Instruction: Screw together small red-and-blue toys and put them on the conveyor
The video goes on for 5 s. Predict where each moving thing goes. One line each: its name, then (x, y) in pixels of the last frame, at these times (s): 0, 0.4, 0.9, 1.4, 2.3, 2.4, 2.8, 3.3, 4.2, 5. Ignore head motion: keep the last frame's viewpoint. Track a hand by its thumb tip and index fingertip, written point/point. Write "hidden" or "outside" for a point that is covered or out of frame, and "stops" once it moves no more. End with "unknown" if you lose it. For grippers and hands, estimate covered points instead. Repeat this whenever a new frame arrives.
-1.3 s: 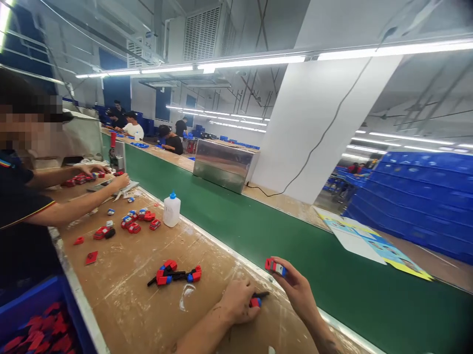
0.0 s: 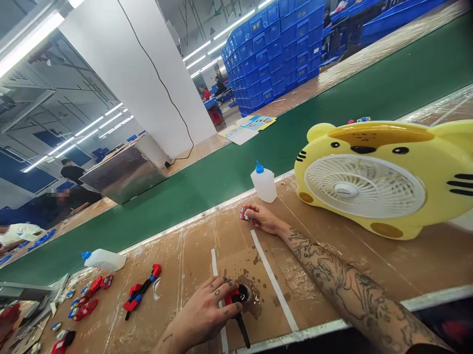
red-and-blue toy piece with black barrel: (236, 300) (221, 262) (229, 218) (229, 211) (211, 195) (211, 195) (216, 194) (219, 191) (212, 184) (212, 184)
red toy body with blue-and-white top: (245, 213) (242, 215) (241, 216) (239, 214) (214, 205) (215, 204) (220, 202) (224, 196) (215, 187) (215, 187)
left hand: (227, 306)/(244, 306) (223, 268)/(226, 256) (232, 223)/(229, 215) (241, 212)/(230, 207) (215, 201)/(207, 197) (215, 200)/(207, 197) (219, 198)/(212, 197) (224, 202)/(214, 194) (236, 245)/(239, 243) (235, 246)/(239, 245)
right hand: (245, 212)/(243, 210) (244, 220)/(240, 209) (242, 224)/(239, 210) (241, 225)/(234, 213) (241, 223)/(238, 209) (241, 223)/(237, 210) (241, 223)/(237, 211) (241, 223)/(238, 211) (241, 230)/(243, 233) (241, 229)/(243, 234)

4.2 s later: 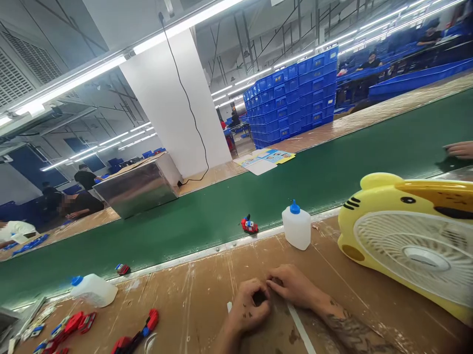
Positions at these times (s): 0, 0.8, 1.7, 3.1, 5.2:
red-and-blue toy piece with black barrel: (123, 344) (123, 344) (123, 344) (123, 344) (141, 333)
red-and-blue toy piece with black barrel: outside outside outside hidden (126, 340)
left hand: (264, 304)/(269, 303) (262, 307)/(269, 305) (262, 305)/(267, 304) (260, 307)/(263, 306) (150, 327)/(144, 319)

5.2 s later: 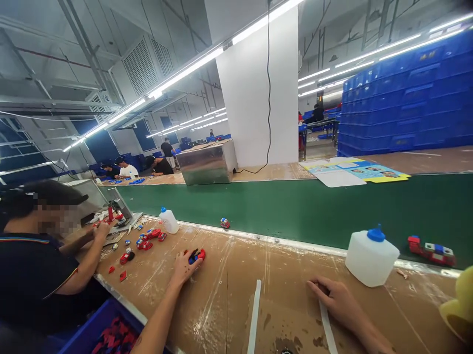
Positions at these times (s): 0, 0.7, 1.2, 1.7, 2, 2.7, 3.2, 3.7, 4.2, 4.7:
red-and-blue toy piece with black barrel: (192, 258) (220, 261) (210, 262) (208, 252) (206, 245) (294, 348) outside (287, 270) (295, 263) (294, 245)
red-and-blue toy piece with black barrel: (186, 255) hidden hidden (225, 257) stops
red-and-blue toy piece with black barrel: (200, 257) (237, 262) stops
red toy body with blue-and-white top: (225, 223) (225, 223) (225, 223) (213, 223) (224, 230) (325, 271) (340, 278) (331, 275) (318, 272) (305, 254)
left hand: (199, 257)/(196, 251) (238, 269)/(233, 259) (230, 274)/(231, 269) unknown
right hand: (308, 282)/(308, 290) (308, 282)/(310, 286) (261, 248)/(265, 250) (235, 226)/(239, 223) (259, 236)/(264, 230) (321, 265)/(311, 258) (316, 278)/(311, 264) (313, 279)/(308, 264) (299, 284)/(301, 265) (290, 279)/(298, 257)

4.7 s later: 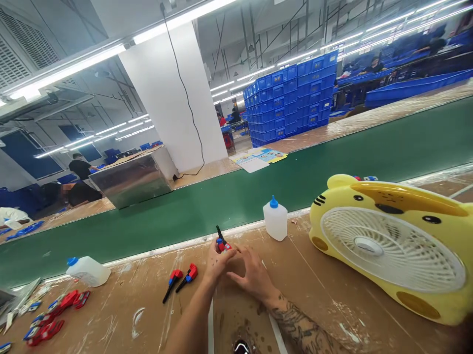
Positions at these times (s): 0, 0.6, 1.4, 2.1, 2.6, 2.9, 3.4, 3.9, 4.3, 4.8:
red-and-blue toy piece with black barrel: (221, 242) (214, 220) (196, 222) stops
red toy body with blue-and-white top: (228, 248) (214, 231) (199, 225) stops
left hand: (233, 249)/(227, 240) (217, 225)/(211, 221) (237, 270)/(238, 276) (235, 275)/(239, 276) stops
right hand: (231, 271)/(233, 247) (232, 273)/(231, 251) (238, 275)/(233, 272) stops

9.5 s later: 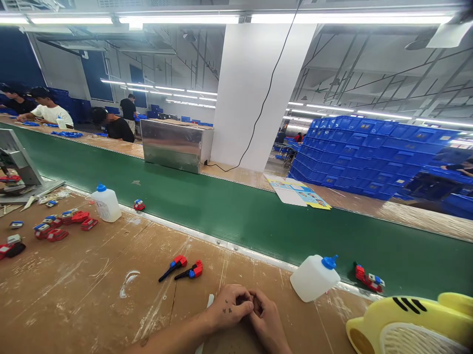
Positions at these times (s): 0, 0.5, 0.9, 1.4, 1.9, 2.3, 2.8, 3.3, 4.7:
red toy body with blue-and-white top: (139, 206) (139, 206) (139, 206) (139, 206) (139, 206) (139, 206) (165, 218) hidden hidden
left hand: (250, 308)/(253, 311) (250, 308)/(253, 311) (249, 308)/(253, 311) (249, 307)/(253, 310) (243, 296)/(246, 297) (205, 249)/(204, 246) (181, 215)/(179, 212) (237, 294)/(242, 274) (254, 306)/(257, 295)
right hand: (245, 302)/(241, 299) (245, 302)/(241, 300) (246, 304)/(241, 299) (245, 303)/(241, 299) (243, 302)/(242, 299) (244, 300)/(244, 301) (246, 296)/(244, 300) (256, 299)/(250, 290) (272, 301)/(258, 282)

